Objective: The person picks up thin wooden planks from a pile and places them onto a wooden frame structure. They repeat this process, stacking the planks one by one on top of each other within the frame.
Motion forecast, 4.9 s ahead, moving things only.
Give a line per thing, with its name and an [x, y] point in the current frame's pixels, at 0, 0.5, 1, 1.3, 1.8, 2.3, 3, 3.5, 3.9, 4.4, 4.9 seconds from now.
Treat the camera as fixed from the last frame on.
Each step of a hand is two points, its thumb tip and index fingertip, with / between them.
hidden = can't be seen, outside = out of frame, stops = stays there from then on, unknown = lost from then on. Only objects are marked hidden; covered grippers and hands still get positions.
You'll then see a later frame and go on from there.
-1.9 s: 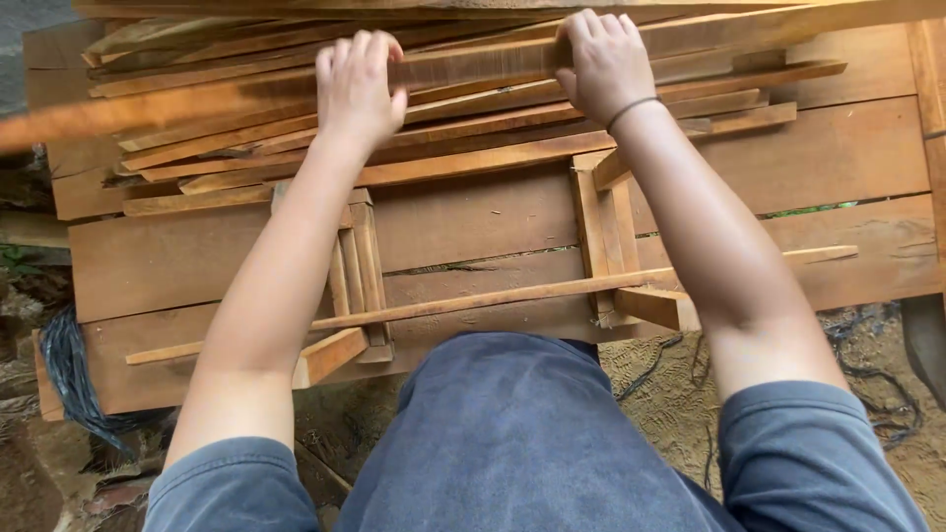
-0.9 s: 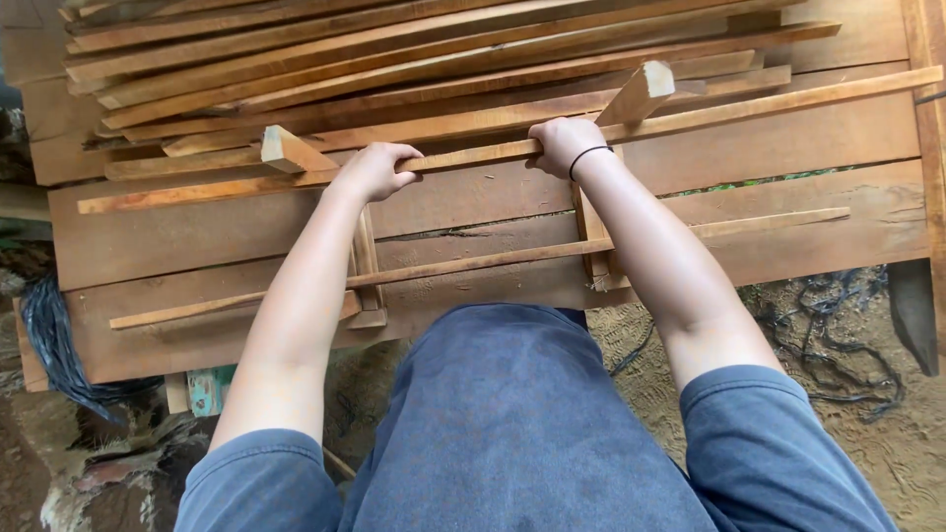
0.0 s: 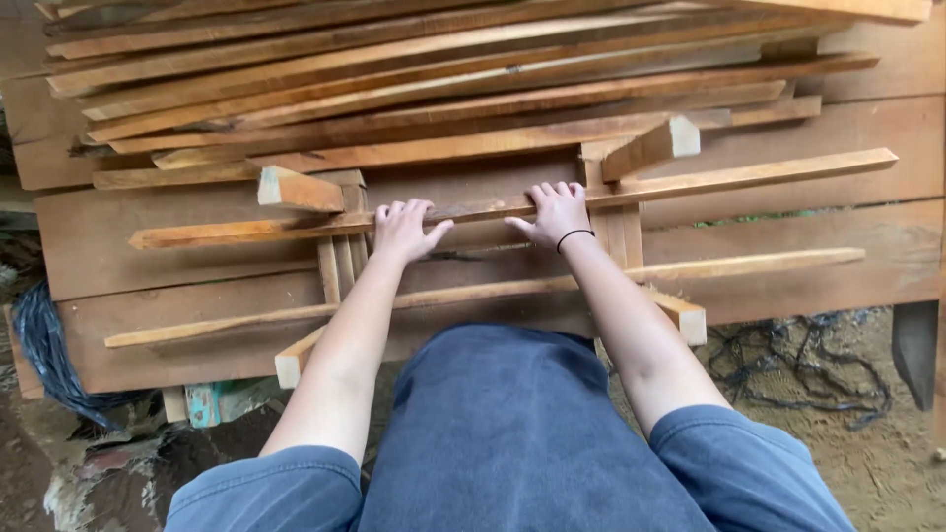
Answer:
thin orange-brown wooden plank: [495, 208] [490, 213] [492, 224] [492, 225] [490, 232] [489, 236] [491, 259] [491, 260] [486, 251] [491, 258] [493, 256]
left hand: [443, 224]/[430, 209] [435, 224]/[424, 206] [436, 220]/[424, 217] [436, 221]/[425, 213] [433, 238]/[420, 220] [426, 251]/[415, 237] [431, 257]/[414, 247] [428, 244]/[416, 260] [433, 243]/[419, 243] [430, 247]/[419, 258] [427, 243]/[418, 255]
right hand: [516, 221]/[529, 195] [515, 221]/[525, 196] [509, 217]/[529, 203] [513, 216]/[527, 202] [511, 231]/[529, 208] [516, 241]/[534, 221] [519, 248]/[535, 238] [518, 237]/[539, 247] [517, 236]/[535, 225] [517, 243]/[534, 244] [514, 239]/[528, 239]

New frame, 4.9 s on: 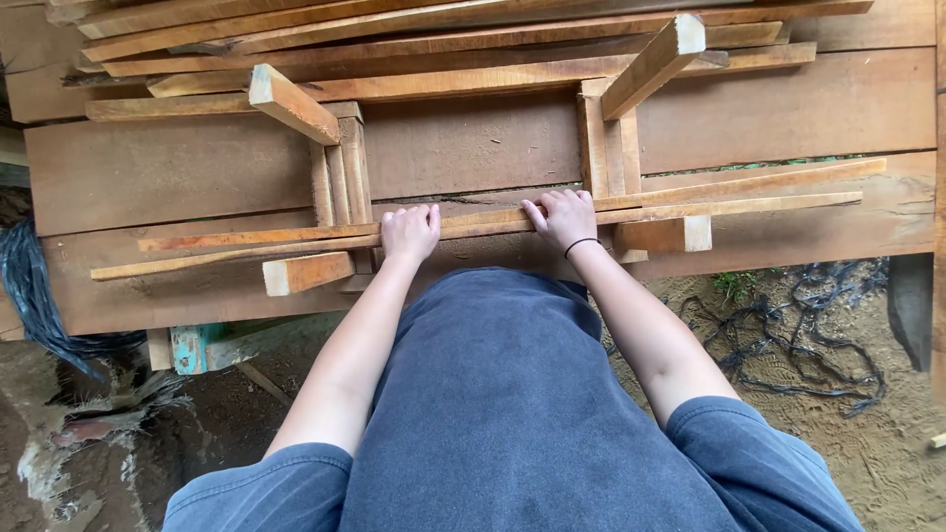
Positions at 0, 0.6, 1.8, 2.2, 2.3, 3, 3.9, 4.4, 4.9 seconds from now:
reddish-orange wooden plank: [488, 40] [488, 40] outside outside [574, 24] [631, 172] [513, 110] [507, 138] [502, 178]
left hand: [435, 208]/[426, 222] [433, 192]/[429, 196] [431, 62]/[430, 57] [425, 70]/[430, 47] [425, 67]/[431, 45] [433, 133]/[417, 117] [430, 181]/[427, 168] [452, 192]/[434, 183] [436, 216]/[427, 207]
right hand: [524, 203]/[537, 206] [541, 152]/[545, 150] [550, 60]/[558, 40] [561, 52]/[579, 44] [576, 41]/[591, 37] [574, 112]/[589, 94] [535, 171]/[551, 166] [531, 190]/[547, 167] [522, 203]/[540, 181]

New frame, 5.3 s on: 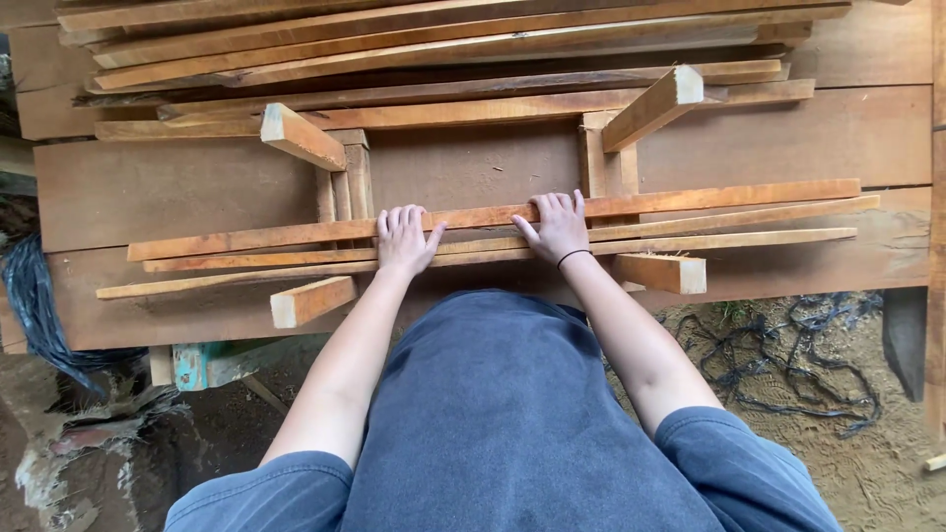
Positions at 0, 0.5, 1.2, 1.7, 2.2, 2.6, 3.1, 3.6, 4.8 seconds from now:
long tan wooden plank: [436, 7] hidden hidden hidden hidden hidden hidden hidden outside
left hand: [444, 226]/[422, 214] [436, 224]/[423, 229] [442, 226]/[428, 223] [439, 222]/[430, 220] [431, 219]/[420, 228] [443, 224]/[419, 208] [445, 226]/[425, 212] [436, 222]/[425, 232] [471, 79]/[449, 53]
right hand: [515, 221]/[531, 203] [522, 213]/[540, 218] [529, 217]/[541, 210] [521, 223]/[541, 212] [516, 218]/[542, 215] [520, 215]/[540, 200] [517, 223]/[532, 206] [517, 222]/[529, 219] [507, 66]/[549, 12]

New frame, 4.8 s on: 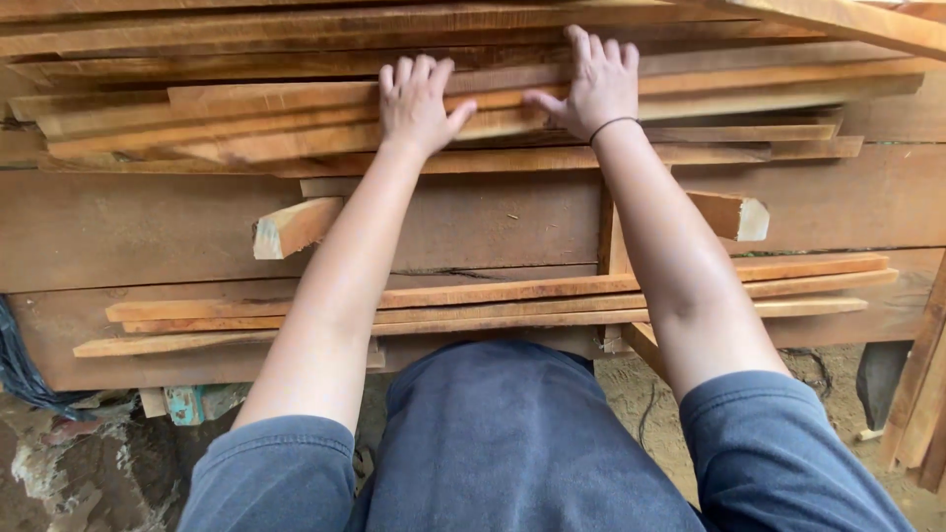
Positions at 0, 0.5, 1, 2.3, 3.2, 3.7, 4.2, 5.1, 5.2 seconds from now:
long tan wooden plank: [495, 99] [500, 102] [506, 150] [465, 201] [473, 213] [472, 224] [480, 226] [475, 233] [473, 235]
left hand: [473, 99]/[446, 60] [464, 130]/[445, 90] [477, 171]/[430, 120] [436, 218]/[417, 194] [432, 225]/[414, 210] [444, 232]/[418, 209] [440, 241]/[411, 226] [435, 241]/[405, 213] [433, 239]/[407, 217]
right hand: [520, 92]/[579, 21] [552, 121]/[578, 88] [546, 166]/[557, 135] [521, 226]/[555, 202] [511, 234]/[540, 218] [503, 233]/[528, 211] [503, 239]/[535, 218] [509, 235]/[528, 221] [510, 234]/[529, 224]

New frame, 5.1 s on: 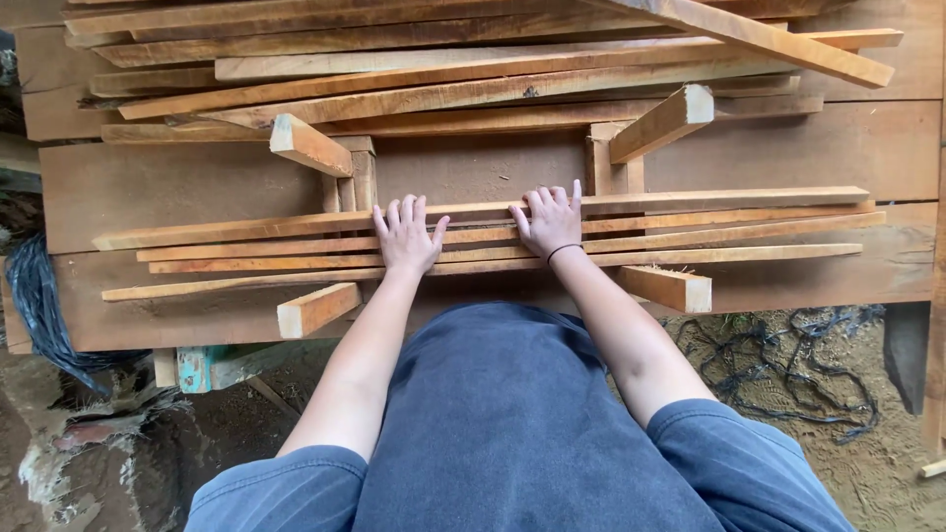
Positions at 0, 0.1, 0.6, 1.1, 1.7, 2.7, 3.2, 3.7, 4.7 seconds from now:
long tan wooden plank: [480, 211] [479, 213] [470, 215] [473, 226] [473, 225] [474, 224] [474, 227] [478, 222] [500, 220]
left hand: [446, 219]/[421, 198] [444, 217]/[422, 204] [442, 220]/[421, 198] [442, 221]/[424, 204] [436, 223]/[422, 228] [438, 275]/[423, 213] [438, 271]/[425, 219] [444, 267]/[429, 215] [490, 118]/[459, 68]
right hand: [510, 209]/[526, 199] [511, 208]/[528, 202] [510, 213]/[527, 197] [509, 220]/[524, 198] [501, 226]/[516, 216] [502, 276]/[505, 208] [508, 269]/[509, 212] [509, 265]/[515, 209] [540, 109]/[579, 53]

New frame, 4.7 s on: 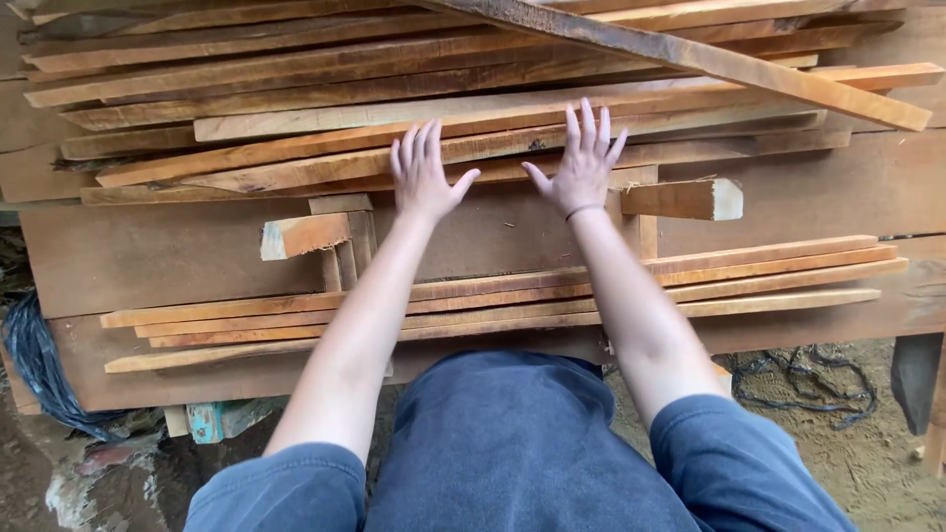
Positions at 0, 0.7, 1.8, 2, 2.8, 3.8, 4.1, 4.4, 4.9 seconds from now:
pale pointed plank with a knot: [500, 143] [499, 76] [499, 225] [477, 224] [474, 227] [467, 259] [465, 260] [463, 266] [463, 271]
left hand: [476, 170]/[441, 120] [443, 88]/[431, 48] [434, 245]/[417, 223] [427, 235]/[420, 219] [434, 243]/[422, 232] [428, 249]/[419, 249] [426, 247]/[420, 247] [424, 265]/[416, 251] [430, 277]/[423, 256]
right hand: [528, 158]/[568, 104] [551, 91]/[567, 53] [533, 235]/[555, 199] [526, 234]/[549, 209] [534, 233]/[543, 222] [509, 251]/[518, 241] [499, 251]/[516, 237] [499, 266]/[513, 242] [503, 274]/[515, 246]

